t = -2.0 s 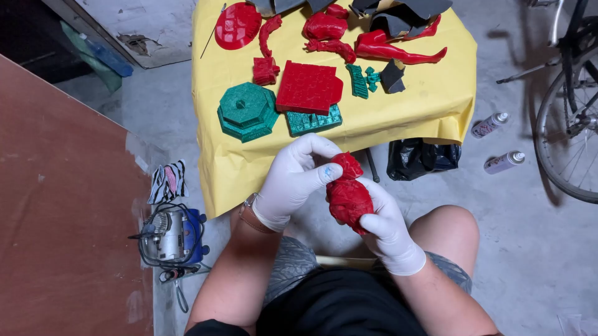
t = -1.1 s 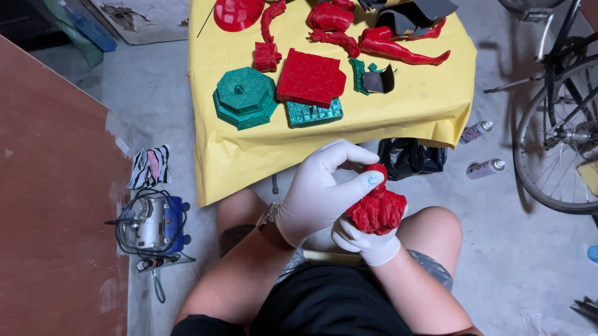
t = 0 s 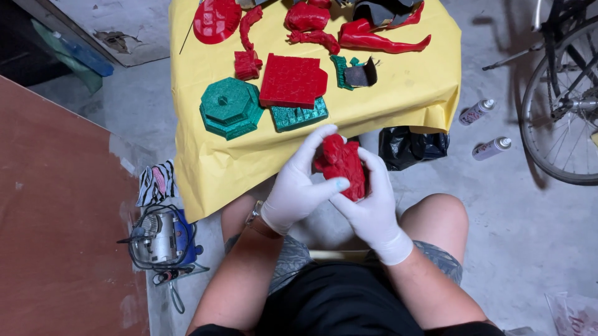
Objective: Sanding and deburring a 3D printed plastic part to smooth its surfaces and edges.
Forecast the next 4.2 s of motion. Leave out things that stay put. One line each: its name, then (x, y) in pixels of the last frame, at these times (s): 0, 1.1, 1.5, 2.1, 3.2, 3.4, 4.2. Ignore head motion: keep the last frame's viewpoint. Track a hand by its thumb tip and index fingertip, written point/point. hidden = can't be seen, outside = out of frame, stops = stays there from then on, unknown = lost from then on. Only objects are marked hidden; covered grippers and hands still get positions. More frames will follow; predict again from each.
red figurine torso: (347, 174) (335, 166) (323, 172) (328, 178) (339, 175) (339, 180) (343, 175)
red figurine head: (334, 147) (299, 169) (290, 156) (290, 171) (298, 161) (306, 164) (298, 151)
left hand: (348, 186)/(335, 128) (304, 180)/(319, 156) (270, 150)/(294, 142) (322, 193)/(296, 157) (284, 160)/(305, 140) (300, 168)/(319, 144) (287, 153)/(286, 131)
right hand: (325, 191)/(358, 148) (328, 194)/(351, 151) (322, 189)/(350, 158) (326, 206)/(359, 153) (353, 181)/(344, 161) (349, 182)/(339, 165) (350, 183)/(343, 160)

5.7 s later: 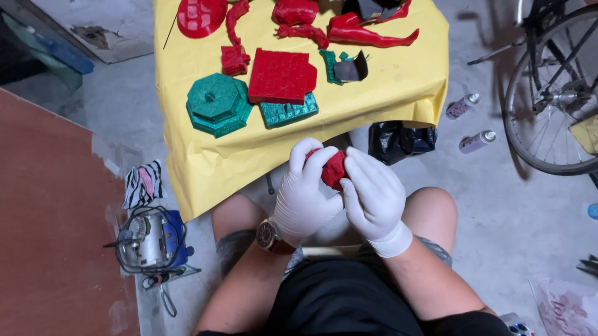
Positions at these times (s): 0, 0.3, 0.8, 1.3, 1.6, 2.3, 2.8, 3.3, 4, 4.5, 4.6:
red figurine torso: (334, 169) (341, 168) (343, 166) (349, 172) (347, 174) (347, 170) (354, 178) (350, 180) (353, 185) (355, 188) (358, 188)
red figurine head: (313, 156) (312, 157) (321, 158) (321, 164) (323, 165) (313, 158) (305, 153) (329, 164) (338, 169) (347, 171) (349, 172)
left hand: (341, 186)/(333, 149) (350, 185)/(330, 147) (347, 178)/(341, 149) (349, 179)/(344, 161) (344, 178)/(345, 160) (358, 188)/(338, 145) (303, 160)/(307, 133) (336, 173)/(328, 149) (345, 178)/(341, 156) (351, 179)/(350, 159) (348, 177)/(351, 162)
right hand: (344, 181)/(345, 160) (388, 148)/(378, 155) (353, 169)/(357, 156) (373, 161)/(364, 158) (361, 168)/(360, 169) (373, 174)/(353, 149) (382, 172)/(347, 153) (369, 191)/(353, 157) (367, 187)/(353, 159) (376, 179)/(348, 169) (380, 177)/(349, 174)

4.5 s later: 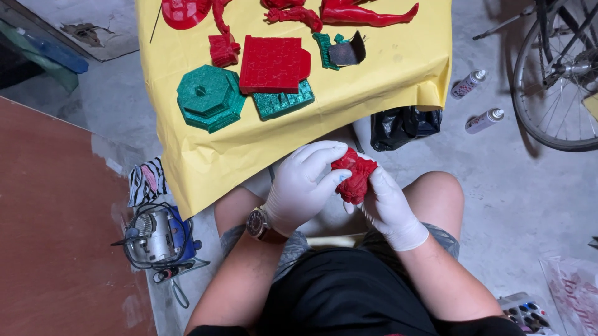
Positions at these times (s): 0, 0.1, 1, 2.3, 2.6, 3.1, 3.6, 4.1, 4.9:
red figurine torso: (354, 178) (356, 178) (352, 187) (343, 187) (339, 185) (342, 197) (345, 199) (340, 186) (333, 183)
left hand: (348, 170)/(346, 149) (344, 168)/(347, 152) (349, 199)/(350, 139) (356, 206)/(354, 147) (352, 202)/(346, 144) (363, 207)/(350, 144) (359, 205)/(349, 150) (357, 197)/(339, 142) (346, 193)/(331, 144)
right hand: (375, 167)/(346, 159) (379, 165)/(347, 164) (374, 158)/(338, 175) (382, 154)/(360, 148) (369, 169)/(370, 153) (368, 160)/(364, 156) (365, 163)/(364, 157) (391, 149)/(383, 142) (420, 158)/(411, 166)

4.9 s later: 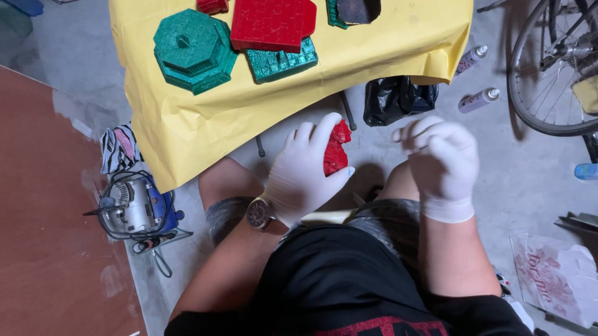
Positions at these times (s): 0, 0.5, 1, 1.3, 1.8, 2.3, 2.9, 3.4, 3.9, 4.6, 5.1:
red figurine torso: (335, 160) (340, 164) (338, 163) (339, 162) (297, 119) (272, 97) (311, 131) (313, 130) (314, 130) (328, 139) (347, 152)
red figurine head: (341, 133) (346, 137) (347, 139) (351, 139) (279, 83) (256, 54) (296, 98) (276, 98) (283, 105) (294, 132) (312, 175)
left hand: (347, 171)/(336, 116) (356, 178)/(345, 121) (350, 177)/(340, 118) (343, 173)/(349, 124) (301, 131)/(274, 56) (275, 112)/(257, 33) (314, 150)/(300, 74) (263, 100)/(271, 73) (280, 113)/(282, 81) (297, 144)/(295, 109) (299, 193)/(317, 173)
right hand: (433, 137)/(421, 145) (350, 151)/(354, 123) (347, 151)/(352, 125) (349, 152)/(362, 126) (375, 135)/(377, 115) (356, 143)/(352, 132) (326, 151)/(323, 114) (317, 153)/(332, 113) (317, 154)/(332, 113) (325, 164)/(352, 121) (349, 167)/(375, 142)

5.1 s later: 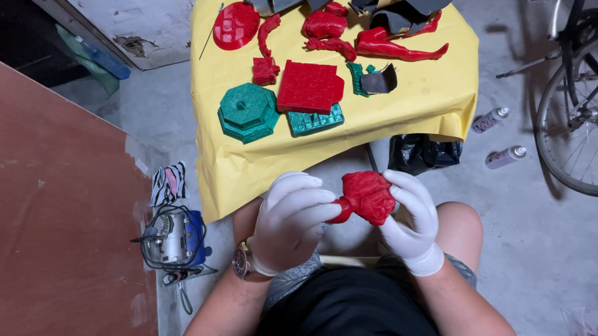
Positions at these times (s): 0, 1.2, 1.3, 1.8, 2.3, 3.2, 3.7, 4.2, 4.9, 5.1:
red figurine torso: (369, 196) (336, 189) (333, 194) (335, 201) (340, 195) (425, 154) (385, 148) (384, 148) (379, 169) (376, 175)
red figurine head: (339, 210) (323, 176) (325, 180) (336, 178) (351, 172) (463, 140) (423, 125) (423, 126) (418, 159) (414, 176)
red figurine waist piece: (265, 71) (265, 71) (265, 71) (265, 71) (265, 71) (267, 51) (351, 174) (352, 175) (346, 186) (346, 187)
left hand: (328, 224)/(343, 209) (330, 205)/(324, 157) (328, 206)/(329, 161) (338, 209)/(342, 149) (342, 212)/(340, 149) (273, 71)/(263, 36) (359, 188)/(345, 155) (360, 185)/(343, 157) (362, 198)/(338, 171) (360, 196)/(337, 174)
right hand: (371, 209)/(394, 189) (340, 208)/(343, 177) (345, 209)/(361, 162) (340, 204)/(344, 159) (348, 196)/(359, 156) (450, 150)/(470, 129) (404, 147)/(428, 120) (400, 152)/(439, 118) (383, 190)/(442, 144) (382, 201)/(443, 163)

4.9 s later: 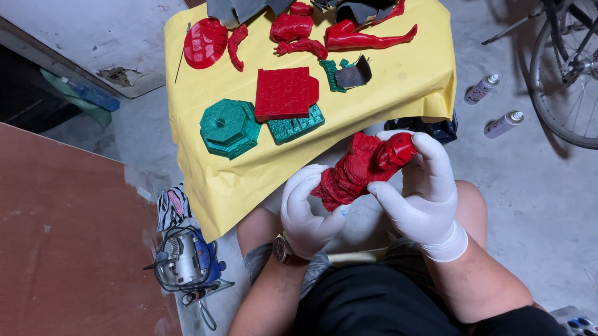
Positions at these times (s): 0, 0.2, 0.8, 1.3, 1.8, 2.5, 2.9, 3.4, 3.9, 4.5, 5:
red figurine torso: (361, 165) (356, 173) (355, 165) (366, 153) (366, 154) (365, 155) (364, 156) (363, 160) stops
red figurine head: (398, 149) (395, 169) (387, 155) (396, 126) (393, 126) (392, 125) (390, 126) (377, 132) (372, 136) stops
red figurine waist piece: (332, 188) (331, 189) (332, 188) (338, 185) (340, 187) (344, 190) stops
left hand: (350, 196)/(321, 174) (348, 195)/(320, 178) (348, 197)/(320, 175) (351, 193)/(322, 172) (353, 192)/(326, 171) (358, 193)/(332, 173) (357, 195)/(330, 174) (355, 197)/(330, 181) stops
right hand: (369, 186)/(418, 132) (369, 197)/(419, 153) (367, 188)/(407, 142) (376, 164)/(415, 109) (372, 167)/(409, 109) (379, 162)/(408, 111) (377, 164)/(405, 113) (414, 147)/(389, 118) (410, 146)/(380, 120) stops

